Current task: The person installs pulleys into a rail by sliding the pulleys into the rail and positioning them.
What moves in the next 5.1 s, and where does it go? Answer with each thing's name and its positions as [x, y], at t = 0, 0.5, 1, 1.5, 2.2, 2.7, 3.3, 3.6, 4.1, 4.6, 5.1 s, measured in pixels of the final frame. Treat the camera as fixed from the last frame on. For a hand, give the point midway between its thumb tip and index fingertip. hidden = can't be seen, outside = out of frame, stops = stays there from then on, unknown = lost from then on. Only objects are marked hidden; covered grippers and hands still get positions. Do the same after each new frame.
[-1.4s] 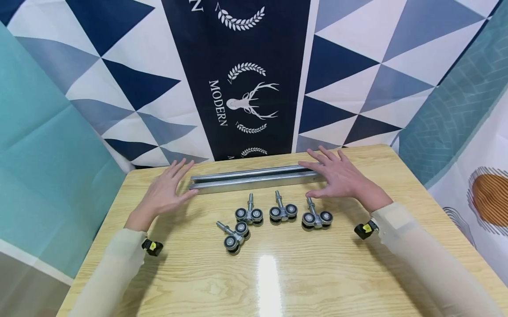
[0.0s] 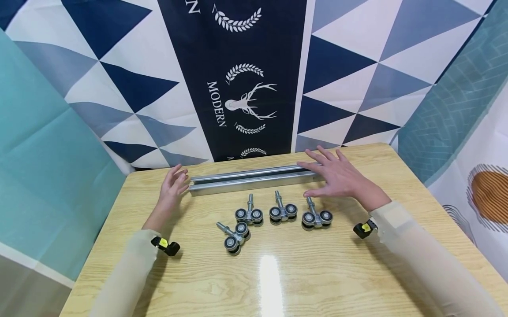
left hand: [190, 168] [194, 171] [198, 175] [202, 180] [204, 183] stops

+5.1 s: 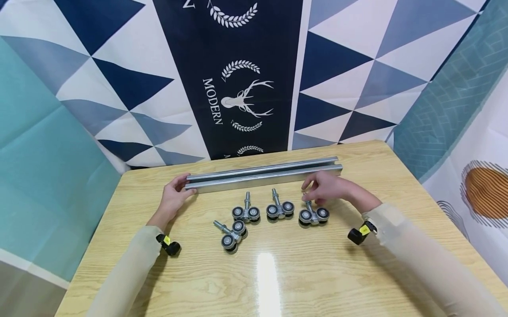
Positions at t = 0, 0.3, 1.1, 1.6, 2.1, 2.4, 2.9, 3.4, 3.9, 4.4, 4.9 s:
metal four-wheel pulley with threaded stem: [313, 214] [313, 214] [313, 212] [313, 208] [313, 206] [313, 206] [312, 207] [312, 206] [311, 206] [310, 202] [311, 201]

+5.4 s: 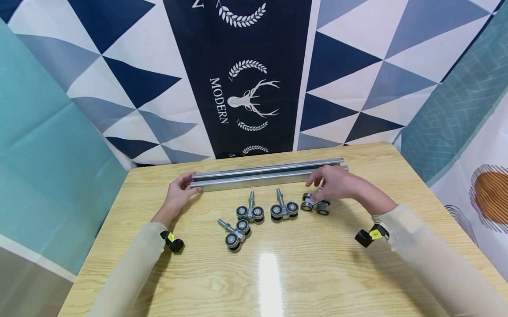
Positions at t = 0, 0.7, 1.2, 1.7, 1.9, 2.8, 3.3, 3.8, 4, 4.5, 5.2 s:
metal four-wheel pulley with threaded stem: [316, 203] [316, 203] [315, 203] [319, 198] [322, 194] [331, 179] [337, 170] [345, 168] [350, 166] [360, 163] [361, 164]
right hand: [318, 193] [320, 200] [322, 198] [328, 192] [331, 189] [340, 172] [346, 163] [355, 160] [360, 158] [368, 155] [369, 156]

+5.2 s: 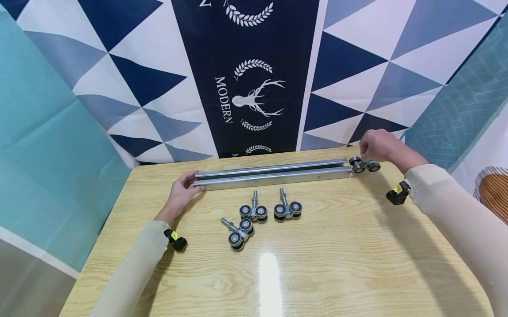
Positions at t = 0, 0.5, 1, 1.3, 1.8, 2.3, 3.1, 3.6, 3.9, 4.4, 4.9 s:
metal four-wheel pulley with threaded stem: [365, 165] [361, 166] [360, 169] [360, 169] [359, 168] [359, 168] [354, 169] [350, 168] [347, 169] [343, 168] [339, 167]
right hand: [373, 157] [369, 160] [367, 161] [366, 161] [365, 161] [365, 160] [359, 160] [355, 160] [352, 160] [348, 161] [342, 160]

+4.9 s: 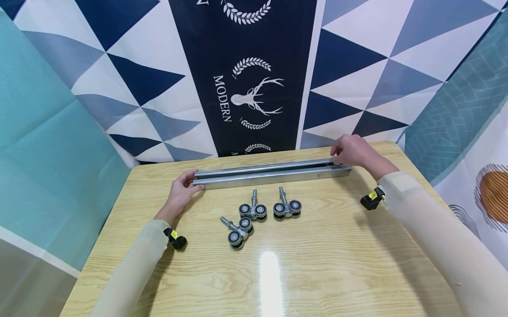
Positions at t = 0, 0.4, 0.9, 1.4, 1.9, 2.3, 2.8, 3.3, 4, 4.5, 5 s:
metal four-wheel pulley with threaded stem: [339, 166] [340, 166] [339, 164] [339, 164] [338, 164] [335, 164] [328, 164] [316, 166] [296, 168] [286, 169] [275, 171]
right hand: [342, 158] [346, 154] [347, 150] [347, 155] [347, 155] [344, 156] [337, 156] [325, 157] [305, 160] [292, 161] [281, 163]

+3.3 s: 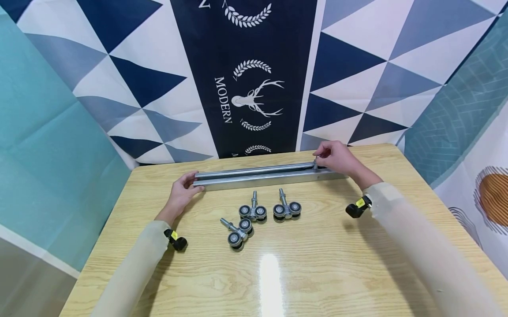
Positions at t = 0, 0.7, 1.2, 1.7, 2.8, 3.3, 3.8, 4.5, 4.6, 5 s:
metal four-wheel pulley with threaded stem: [315, 167] [296, 169] [285, 170] [275, 172] [239, 174] [221, 175] [212, 175] [207, 175] stops
right hand: [325, 159] [305, 161] [292, 162] [281, 164] [243, 168] [227, 170] [217, 168] [212, 168] stops

